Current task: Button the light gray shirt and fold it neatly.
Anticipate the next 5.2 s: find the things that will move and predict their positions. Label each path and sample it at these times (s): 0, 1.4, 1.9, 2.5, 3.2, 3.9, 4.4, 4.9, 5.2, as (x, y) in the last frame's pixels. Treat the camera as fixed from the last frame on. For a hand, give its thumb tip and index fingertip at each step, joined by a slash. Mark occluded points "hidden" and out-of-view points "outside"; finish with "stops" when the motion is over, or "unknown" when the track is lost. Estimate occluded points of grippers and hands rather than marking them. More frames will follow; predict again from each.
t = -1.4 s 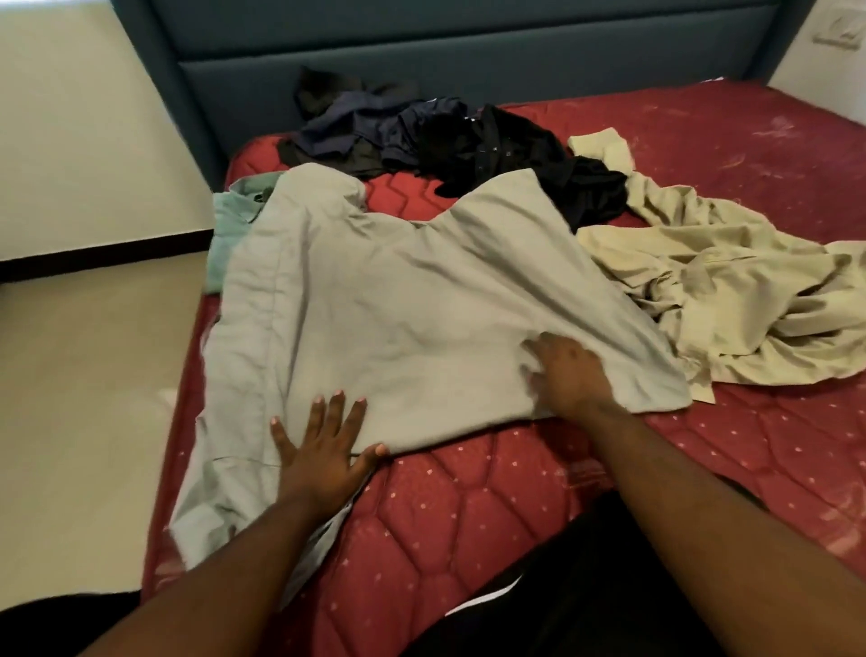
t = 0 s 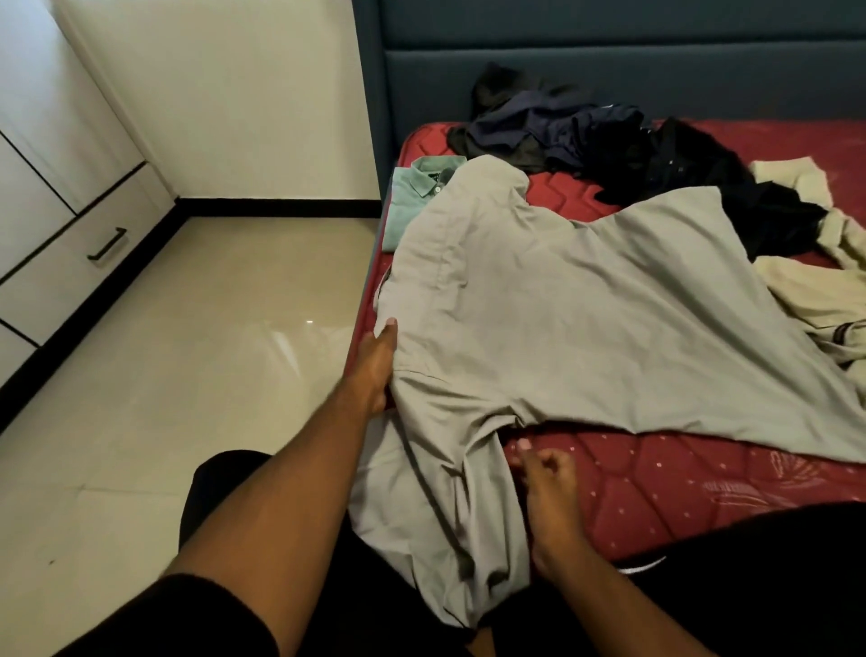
light gray shirt: (568, 325) (545, 321) (545, 321) (545, 321) (545, 321) (545, 321) (541, 316) (552, 313) (556, 285)
left hand: (400, 318)/(400, 327) (580, 380)/(566, 349) (618, 385)/(612, 350) (536, 226)/(553, 204) (607, 293)/(597, 267) (609, 393)/(610, 353) (596, 455)/(594, 418) (554, 426)/(557, 418) (554, 330)/(573, 318)
right hand: (515, 436)/(530, 457) (645, 369)/(655, 360) (702, 349)/(698, 344) (663, 221)/(650, 189) (691, 296)/(707, 284) (773, 387)/(796, 353) (771, 456)/(774, 456) (832, 465)/(806, 438) (834, 356)/(824, 352)

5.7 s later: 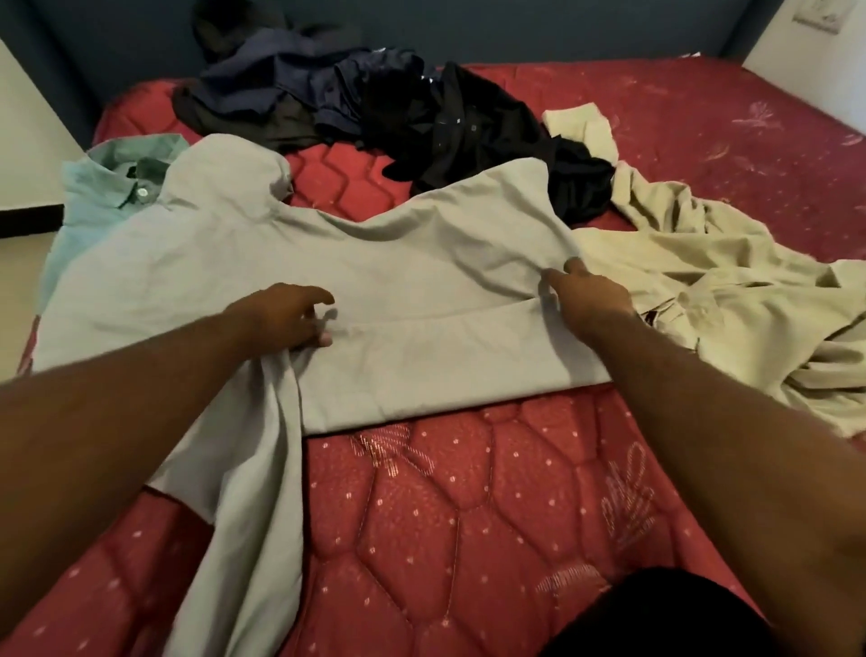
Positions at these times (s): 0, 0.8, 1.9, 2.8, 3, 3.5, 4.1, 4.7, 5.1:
light gray shirt: (352, 312) (312, 326) (349, 321) (337, 326) (352, 327) (352, 323) (348, 319) (359, 321) (348, 324)
left hand: (322, 329)/(331, 300) (77, 477)/(58, 395) (47, 458)/(16, 482) (343, 436)/(322, 385) (392, 455)/(403, 405) (416, 413)/(424, 369) (413, 422)/(421, 376) (200, 465)/(208, 456) (168, 448)/(166, 436)
right hand: (561, 291)/(552, 278) (156, 214)/(108, 156) (279, 454)/(273, 401) (564, 403)/(565, 342) (595, 379)/(599, 370) (668, 373)/(676, 358) (671, 372)/(673, 374) (512, 384)/(498, 411) (509, 385)/(485, 405)

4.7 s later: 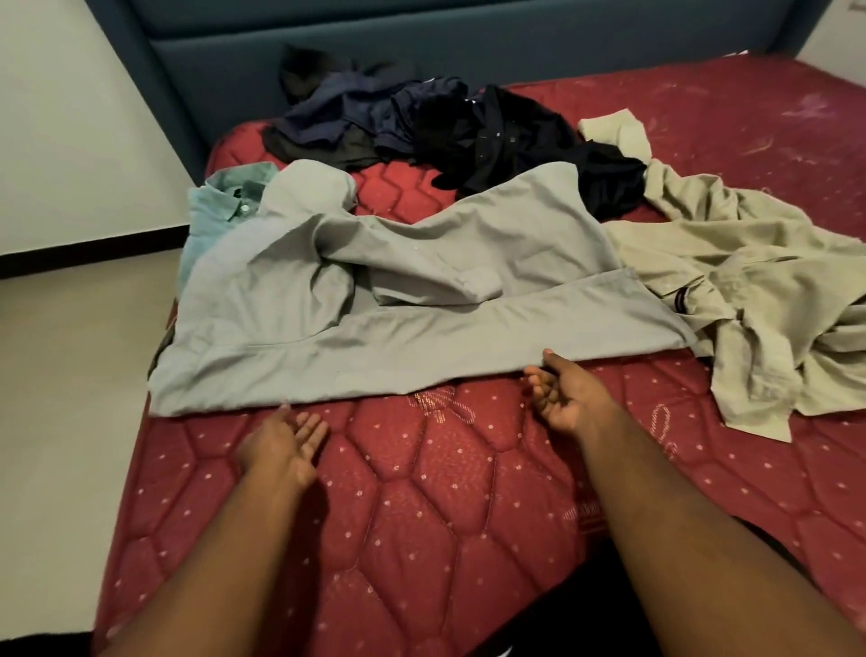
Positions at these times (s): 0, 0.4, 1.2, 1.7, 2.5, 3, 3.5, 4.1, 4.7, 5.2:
light gray shirt: (413, 298) (404, 302) (399, 376) (400, 370) (458, 350) (474, 353) (478, 346) (479, 352) stops
left hand: (291, 408)/(295, 406) (268, 395)/(265, 389) (283, 453)/(282, 497) (551, 437)/(547, 404) (669, 432)/(664, 387) (674, 457)/(684, 405) (674, 456)/(680, 402) stops
right hand: (543, 352)/(529, 372) (540, 355)/(518, 369) (630, 406)/(672, 411) (573, 409)/(584, 365) (727, 420)/(714, 398) (714, 388)/(708, 385) (709, 434)/(714, 424) (733, 393)/(718, 394) (719, 414)/(721, 413) (723, 423)/(716, 404)

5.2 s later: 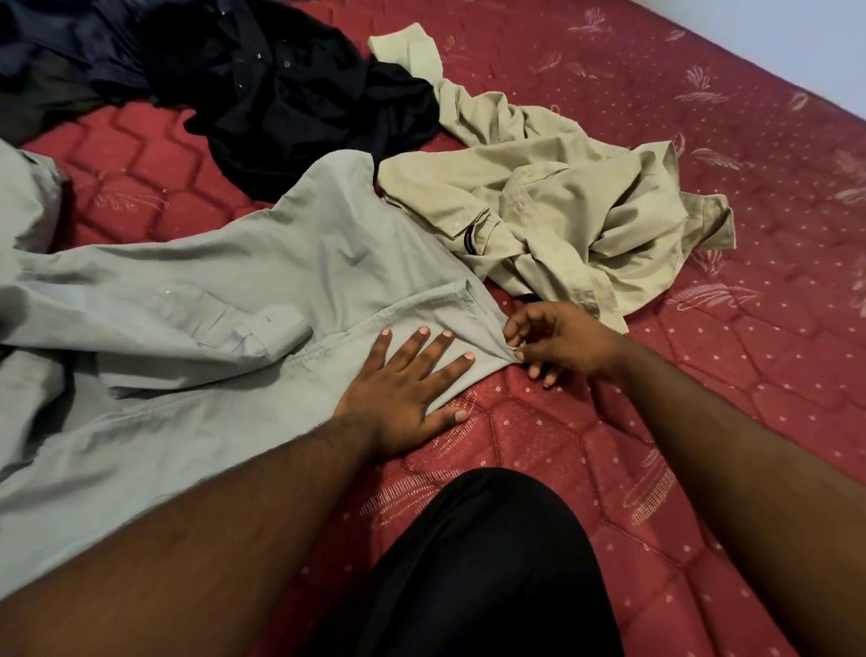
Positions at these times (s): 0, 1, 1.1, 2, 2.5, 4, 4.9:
light gray shirt: (210, 352) (212, 345) (217, 342) (297, 281) (300, 279) (229, 340) (216, 290)
left hand: (467, 408)/(471, 347) (477, 347)/(467, 335) (470, 333)/(473, 323) (510, 324)/(513, 312) (514, 328)/(520, 314) (494, 346)/(477, 378) (461, 265)/(470, 202)
right hand: (518, 357)/(508, 340) (521, 326)/(513, 327) (522, 335)/(514, 336) (522, 356)/(522, 343) (528, 355)/(523, 334) (477, 295)/(491, 329) (512, 300)/(519, 308)

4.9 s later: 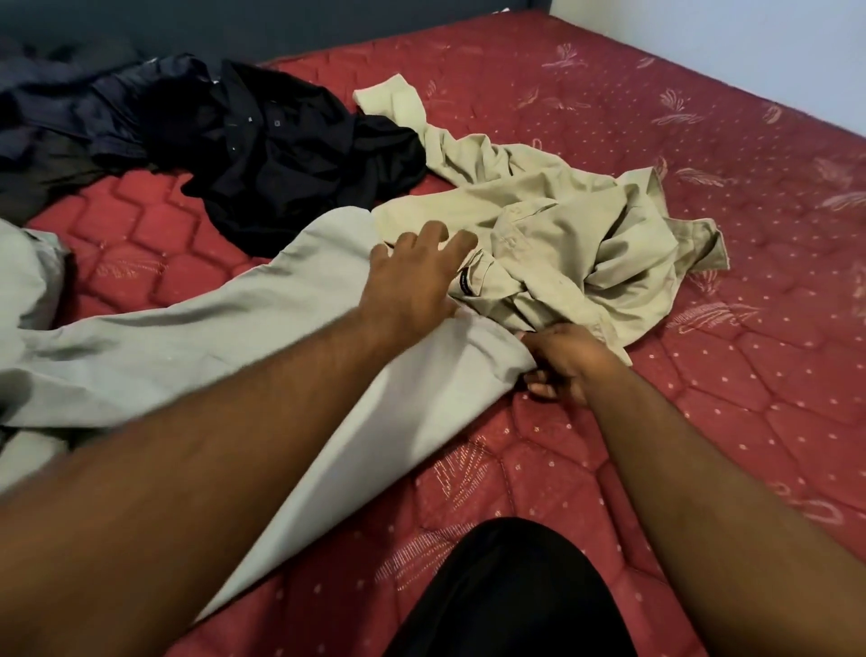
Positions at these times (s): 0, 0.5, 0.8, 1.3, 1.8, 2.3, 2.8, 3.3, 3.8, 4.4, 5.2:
light gray shirt: (216, 359) (221, 410) (214, 413) (112, 469) (112, 469) (117, 466) (75, 459) (116, 463) (119, 459) (146, 468) (92, 490)
left hand: (458, 309)/(463, 248) (480, 416)/(477, 367) (489, 423)/(471, 357) (239, 536)/(238, 501) (98, 623)/(128, 521) outside outside outside/(13, 604) outside/(3, 649) outside outside
right hand: (513, 337)/(521, 345) (526, 375)/(530, 378) (507, 370)/(521, 367) (285, 490)/(296, 438) (270, 473)/(309, 401) (204, 412)/(169, 393) (234, 146)/(213, 127) (457, 399)/(450, 387) (460, 438)/(463, 410) (95, 645)/(90, 557) outside

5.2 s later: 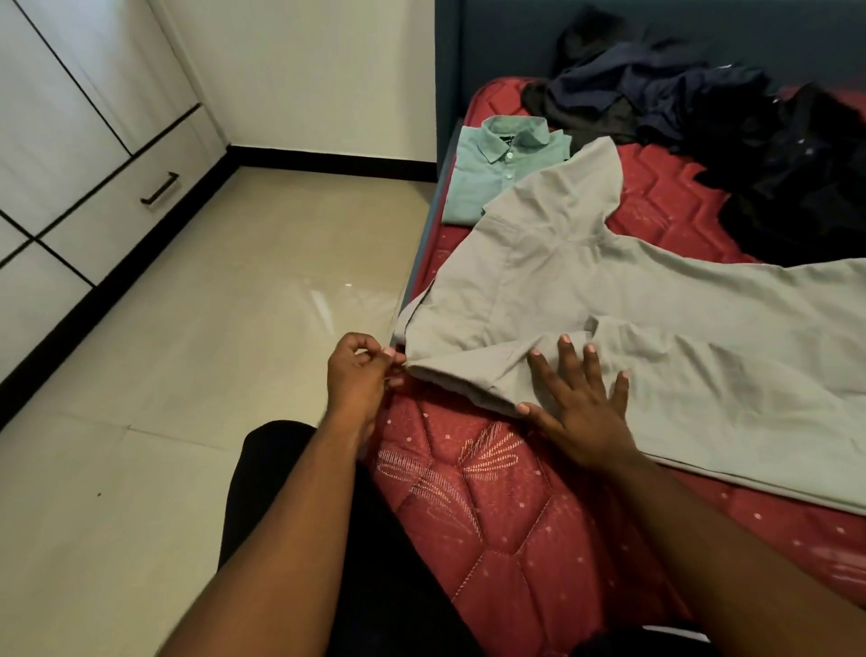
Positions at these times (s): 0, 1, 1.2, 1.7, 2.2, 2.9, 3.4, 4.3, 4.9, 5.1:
left hand: (392, 353)/(377, 347) (537, 344)/(522, 334) (528, 351)/(516, 328) (624, 400)/(607, 375) (654, 398)/(649, 351) (541, 339)/(544, 339) (622, 390)/(614, 351) (790, 452)/(769, 385) (810, 485)/(804, 421) (665, 477)/(674, 442)
right hand: (525, 406)/(538, 349) (608, 334)/(618, 322) (609, 340)/(617, 316) (644, 304)/(651, 284) (824, 400)/(831, 371) (613, 315)/(612, 318) (737, 388)/(775, 363) outside outside (849, 517)/(837, 471)

